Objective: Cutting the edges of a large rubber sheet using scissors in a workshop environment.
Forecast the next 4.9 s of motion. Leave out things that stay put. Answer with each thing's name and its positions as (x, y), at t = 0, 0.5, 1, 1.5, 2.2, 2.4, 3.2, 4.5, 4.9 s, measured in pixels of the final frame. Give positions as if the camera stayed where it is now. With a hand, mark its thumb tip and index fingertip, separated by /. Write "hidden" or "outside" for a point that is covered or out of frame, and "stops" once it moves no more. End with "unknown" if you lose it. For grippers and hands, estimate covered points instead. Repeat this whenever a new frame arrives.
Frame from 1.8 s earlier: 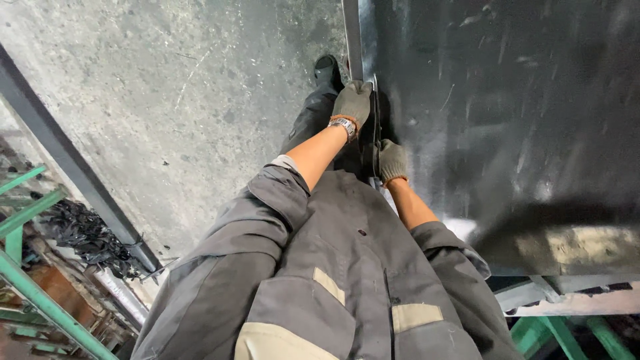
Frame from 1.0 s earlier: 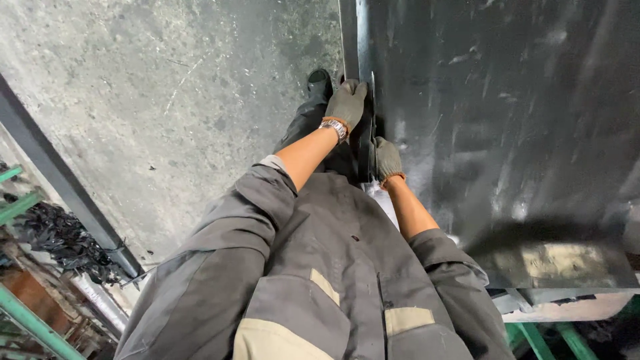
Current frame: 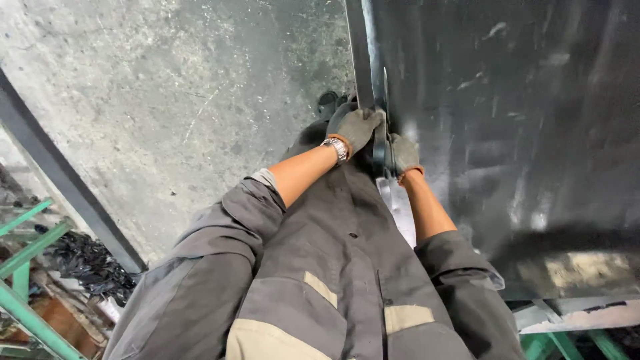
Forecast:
large black-handled scissors: (387, 122) (380, 128) (381, 134) (385, 115) (379, 121) (379, 122) (378, 101) (379, 86) (379, 89)
long black rubber strip: (379, 145) (373, 135) (370, 135) (377, 140) (372, 131) (373, 131) (371, 135) (371, 126) (370, 117)
left hand: (380, 112)/(375, 123) (369, 90)/(366, 94) (372, 92)/(370, 98) (379, 111)/(375, 122) (372, 77)/(366, 81) (371, 76)/(365, 80) (373, 87)/(369, 93) (370, 67)/(367, 76) (364, 34)/(364, 41)
right hand: (377, 140)/(385, 143) (371, 144)/(378, 146) (375, 145)/(382, 152) (376, 133)/(380, 135) (372, 136)/(378, 141) (371, 136)/(377, 139) (378, 130)/(379, 136) (372, 104)/(373, 107) (367, 106)/(373, 110)

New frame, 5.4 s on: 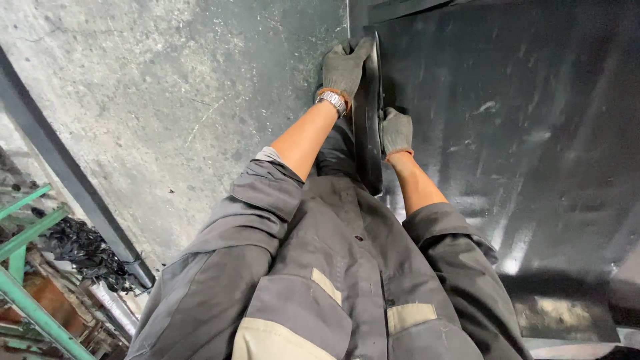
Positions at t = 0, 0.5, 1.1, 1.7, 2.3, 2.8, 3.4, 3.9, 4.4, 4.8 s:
large black-handled scissors: (381, 96) (379, 97) (384, 89) (430, 103) (442, 107) (499, 179) (499, 179) (496, 207) (451, 216) (401, 210)
long black rubber strip: (371, 120) (371, 118) (374, 125) (376, 110) (430, 94) outside outside hidden hidden hidden
left hand: (370, 39)/(364, 55) (366, 40)/(363, 50) (371, 52)/(372, 60) (386, 52)/(387, 55) (457, 41)/(465, 35) (423, 166)/(416, 154) (529, 111)/(513, 104) (383, 107)/(372, 100) (402, 141)/(376, 131) (417, 167)/(389, 162)
right hand: (380, 111)/(382, 114) (367, 110)/(374, 117) (378, 102)/(381, 108) (412, 119)/(433, 125) (406, 126)/(415, 107) unknown

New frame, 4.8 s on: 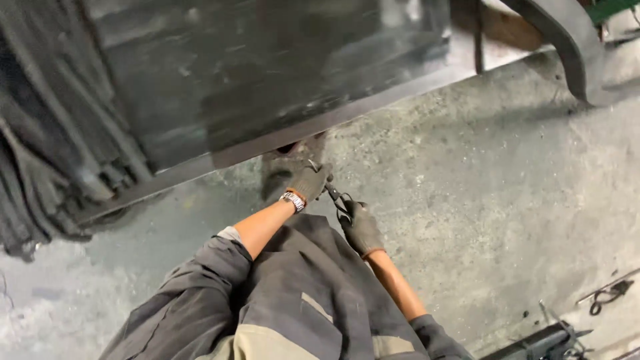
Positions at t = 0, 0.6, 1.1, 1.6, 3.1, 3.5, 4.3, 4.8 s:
large black-handled scissors: (335, 196) (355, 222) (388, 203) (375, 197) (285, 169) (289, 169) (298, 170) (288, 168)
left hand: (330, 167)/(324, 184) (355, 182)/(353, 197) (320, 179)/(323, 180) (325, 179)/(326, 179) (302, 167)/(307, 168) stops
right hand: (342, 216)/(345, 205) (357, 230)/(374, 231) (399, 211)/(417, 220) (393, 211)/(421, 213) (318, 177)/(345, 175) (319, 177)/(347, 171) (335, 178)/(351, 175) (323, 178)/(345, 175)

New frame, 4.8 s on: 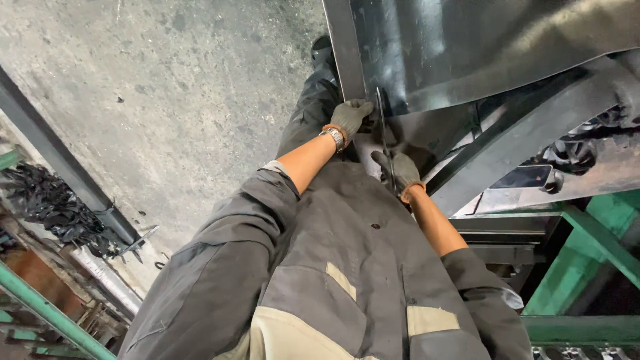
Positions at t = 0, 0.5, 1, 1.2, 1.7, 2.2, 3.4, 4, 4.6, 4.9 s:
large black-handled scissors: (385, 142) (383, 122) (381, 123) (383, 124) (386, 102) (385, 109) (394, 112) (398, 118) (392, 103) (386, 109)
long black rubber strip: (373, 114) (375, 115) (372, 108) (373, 108) (376, 112) (378, 108) (390, 128) (391, 129) (381, 120) (377, 110)
left hand: (371, 105)/(370, 109) (372, 102)/(368, 107) (369, 81)/(367, 84) (370, 81)/(368, 85) (375, 88)/(377, 94) (373, 65)/(373, 72) (385, 77)/(384, 81) (388, 73)/(385, 79) (385, 87)/(379, 93) (374, 64)/(370, 66)
right hand: (374, 153)/(384, 167) (372, 137)/(381, 155) (373, 139)/(378, 151) (376, 140)/(385, 147) (385, 122)/(383, 130) (375, 125)/(380, 138) (391, 124)/(398, 129) (396, 132)/(400, 135) (389, 118)/(393, 124) (381, 125)/(387, 130)

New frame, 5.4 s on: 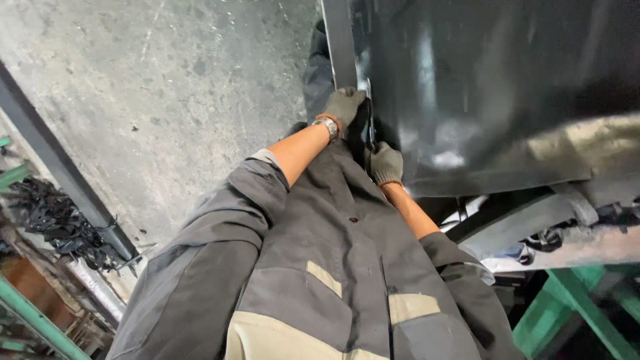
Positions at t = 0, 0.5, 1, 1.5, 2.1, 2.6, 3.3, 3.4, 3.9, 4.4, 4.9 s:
large black-handled scissors: (371, 130) (373, 114) (371, 120) (374, 122) (374, 106) (376, 104) (383, 92) (380, 98) (378, 135) stops
long black rubber strip: (362, 130) (362, 134) (361, 126) (360, 126) (361, 117) (364, 114) (368, 122) (365, 118) (367, 141) (372, 156) (375, 141)
left hand: (364, 95)/(361, 97) (365, 101)/(364, 105) (363, 77)/(360, 80) (364, 78)/(364, 85) (365, 69)/(361, 76) (363, 56)/(360, 66) (375, 71)/(371, 83) (373, 68)/(371, 77) (370, 100)/(367, 105) (380, 123)/(373, 130) (376, 92)/(372, 95)
right hand: (367, 146)/(377, 153) (369, 127)/(375, 135) (367, 134)/(370, 142) (368, 136)/(373, 141) (368, 121)/(374, 128) (370, 118)/(375, 126) (374, 106)/(374, 115) (372, 113)/(374, 123) (372, 150)/(380, 153) stops

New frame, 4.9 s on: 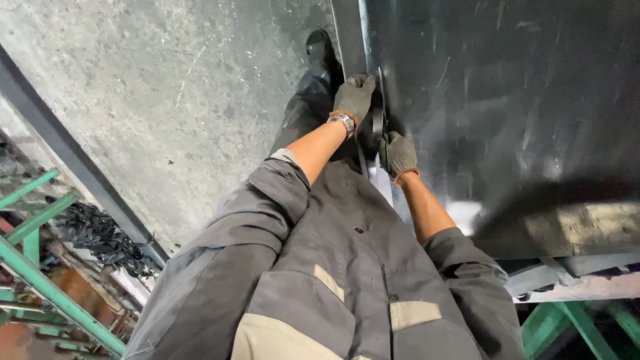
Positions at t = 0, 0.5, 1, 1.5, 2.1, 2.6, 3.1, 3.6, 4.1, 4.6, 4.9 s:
large black-handled scissors: (385, 122) (384, 120) (386, 99) (384, 103) (395, 88) (384, 122) (389, 123) (385, 106) (378, 122) (381, 108) (381, 115)
long black rubber strip: (377, 128) (374, 127) (374, 123) (374, 114) (380, 124) (376, 129) (376, 126) (374, 118) (369, 124) stops
left hand: (373, 77)/(370, 82) (373, 77)/(370, 83) (377, 75)/(376, 82) (373, 61)/(372, 71) (383, 81)/(382, 89) (373, 77)/(369, 84) (378, 85)/(374, 90) (378, 69)/(372, 73) (372, 79)/(367, 81) (371, 95)/(368, 103) (372, 93)/(366, 103)
right hand: (379, 136)/(384, 140) (382, 134)/(388, 141) (378, 109)/(380, 121) (379, 119)/(379, 129) (382, 105)/(388, 113) (380, 135)/(379, 143) (382, 134)/(382, 144) (380, 121)/(380, 127) (374, 135)/(379, 139) (374, 122)/(380, 129) (373, 125)/(378, 134)

